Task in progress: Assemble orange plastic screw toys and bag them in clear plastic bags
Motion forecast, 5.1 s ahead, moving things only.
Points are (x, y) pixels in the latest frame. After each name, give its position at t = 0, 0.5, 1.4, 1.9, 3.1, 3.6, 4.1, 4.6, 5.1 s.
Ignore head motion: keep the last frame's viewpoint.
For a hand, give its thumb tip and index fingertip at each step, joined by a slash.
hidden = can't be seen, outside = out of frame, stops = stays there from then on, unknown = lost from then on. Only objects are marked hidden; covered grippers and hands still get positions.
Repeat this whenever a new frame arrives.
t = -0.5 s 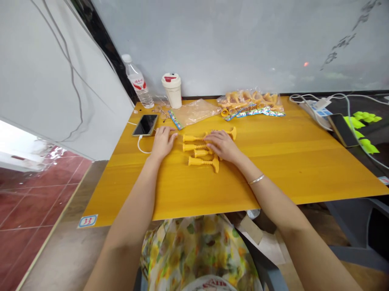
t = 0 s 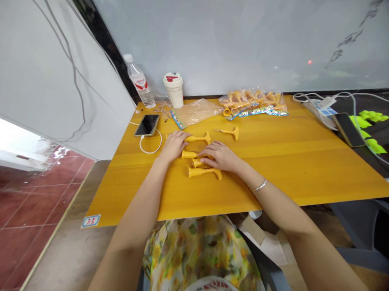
orange T-handle corkscrew: (204, 137) (214, 138) (228, 133) (227, 137) hidden hidden (225, 136) (229, 134) (224, 131)
orange T-handle corkscrew: (204, 154) (207, 150) (207, 150) (207, 150) (212, 137) (223, 141) (224, 142) stops
orange plastic sleeve: (190, 138) (200, 135) (165, 125) (173, 131) stops
orange plastic sleeve: (189, 154) (191, 154) (191, 154) (191, 154) (192, 140) (180, 143) (179, 144) (184, 142) (178, 145)
left hand: (186, 142)/(191, 136) (194, 136)/(199, 131) (164, 128)/(161, 123) (171, 131)/(168, 127) (190, 134)/(191, 138) (182, 146)/(181, 142) (182, 145)/(181, 140) (189, 143)/(188, 141) (202, 156)/(198, 151)
right hand: (201, 160)/(199, 157) (218, 133)/(216, 128) (233, 130)/(233, 126) (234, 135)/(234, 129) (215, 138)/(218, 136) (224, 140)/(227, 134) (228, 142)/(229, 137) (236, 134)/(234, 129) (229, 132)/(230, 127)

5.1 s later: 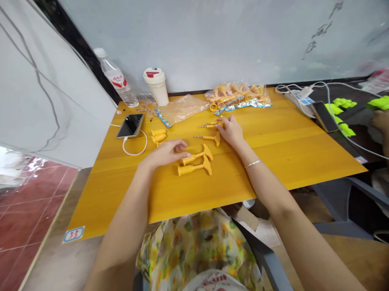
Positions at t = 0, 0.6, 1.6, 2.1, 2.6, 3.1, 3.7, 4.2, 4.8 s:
orange T-handle corkscrew: (211, 126) (213, 129) (218, 130) stops
orange T-handle corkscrew: (204, 152) (203, 152) (197, 133) (199, 140) (229, 113) (229, 114) (215, 116) (212, 119) (212, 119)
orange T-handle corkscrew: (203, 166) (203, 166) (203, 166) (203, 166) (203, 166) (203, 166) (203, 166) (203, 166) (189, 151)
orange plastic sleeve: (188, 160) (186, 156) (178, 138) (166, 140) (166, 149) (162, 149) (163, 149) (159, 151) (160, 150)
orange plastic sleeve: (185, 170) (185, 170) (185, 170) (185, 170) (185, 170) (185, 170) (185, 170) (185, 170) (172, 159)
left hand: (190, 153)/(186, 149) (191, 158)/(190, 157) (184, 139)/(182, 137) (167, 131)/(165, 138) (168, 151)/(162, 150) (164, 148)/(159, 150) (160, 145)/(157, 147) (169, 151)/(165, 151) (184, 160)/(184, 157)
right hand: (216, 126)/(217, 121) (213, 133)/(219, 126) (198, 138)/(196, 135) (206, 138)/(200, 137) (226, 112)/(227, 109) (232, 110)/(229, 117) (218, 114)/(216, 114) (205, 135)/(202, 131) (194, 155)/(190, 152)

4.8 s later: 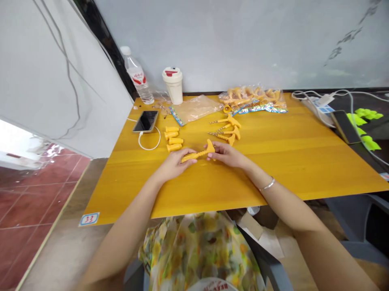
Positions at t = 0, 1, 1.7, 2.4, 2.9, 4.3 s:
orange T-handle corkscrew: (231, 132) hidden (230, 132) (228, 133) (227, 137) (224, 137)
orange T-handle corkscrew: (206, 150) (229, 138) (234, 157) stops
orange plastic sleeve: (189, 157) (177, 152) stops
left hand: (197, 159)/(196, 156) (178, 155)/(180, 150) (195, 158)/(198, 150) (199, 164)/(205, 159) (203, 165)/(208, 162) (215, 172)/(215, 159)
right hand: (207, 155)/(203, 151) (227, 134)/(229, 139) (231, 139)/(229, 135) (233, 133)/(229, 132) (234, 130)/(233, 131) (225, 140)/(226, 140)

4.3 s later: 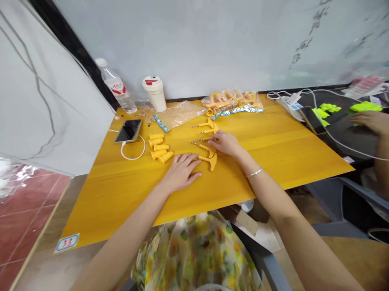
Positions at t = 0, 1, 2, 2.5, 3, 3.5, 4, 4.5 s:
orange T-handle corkscrew: (210, 160) (210, 160) (205, 167) (205, 164) (202, 133) (202, 137) (191, 141) (195, 139)
orange plastic sleeve: (166, 157) (166, 157) (166, 157) (175, 154) (173, 147) (171, 140) (174, 141) (179, 142)
left hand: (202, 173)/(201, 161) (200, 173)/(199, 158) (167, 168)/(160, 154) (172, 158)/(172, 151) unknown
right hand: (210, 141)/(211, 141) (222, 128)/(223, 126) (210, 169)/(209, 156) (203, 157)/(202, 157) (217, 122)/(208, 132) (216, 125)/(207, 136) (199, 132)/(191, 137) (202, 127)/(192, 141)

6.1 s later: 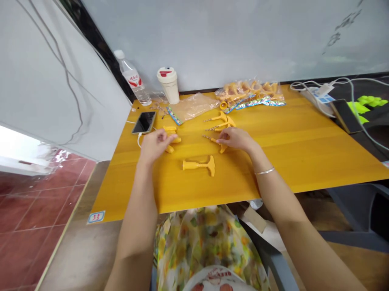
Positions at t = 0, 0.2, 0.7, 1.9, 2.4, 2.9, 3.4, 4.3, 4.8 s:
orange T-handle corkscrew: (219, 143) (217, 143) (210, 135) (206, 140) (202, 141) (200, 139) (201, 143) (203, 154) (203, 154)
orange plastic sleeve: (169, 149) (161, 153) (174, 138) (188, 137) (184, 138) (181, 138) (186, 145) (186, 157) (186, 157)
left hand: (179, 138)/(166, 144) (170, 143)/(157, 142) (175, 129)/(167, 135) (189, 131)/(185, 135) (185, 130)/(181, 136) (181, 130)/(178, 136) (195, 146)/(193, 144) (170, 139)/(171, 133) (181, 140)/(179, 135)
right hand: (217, 141)/(221, 141) (216, 146)/(219, 143) (213, 138)/(211, 136) (204, 142)/(203, 141) (207, 135)/(201, 126) (204, 133)/(206, 155) (204, 144)/(205, 143) (225, 131)/(227, 126) (218, 130)/(217, 126)

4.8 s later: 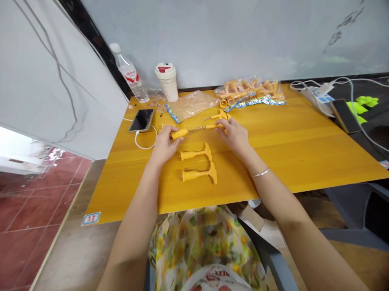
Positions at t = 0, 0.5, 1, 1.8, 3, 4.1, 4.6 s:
orange T-handle corkscrew: (226, 121) (226, 121) (226, 121) (226, 121) (226, 121) (213, 125) (202, 130)
orange T-handle corkscrew: (213, 126) (204, 131) (204, 132) (206, 138) (201, 143) stops
orange plastic sleeve: (167, 132) (167, 132) (167, 132) (167, 132) (166, 131) (184, 131) (181, 130)
orange plastic sleeve: (179, 133) (186, 136) (183, 135) (187, 137) (186, 147) stops
left hand: (181, 138)/(178, 133) (188, 141)/(186, 136) (187, 139)/(186, 132) (192, 141)/(191, 134) (176, 138)/(180, 133) (183, 136)/(181, 129) (182, 132)/(180, 126)
right hand: (218, 128)/(217, 124) (210, 133)/(209, 129) (208, 135)/(209, 136) (208, 128)/(208, 144) (212, 134)/(211, 135) (219, 127)/(215, 122) (205, 142)/(203, 127)

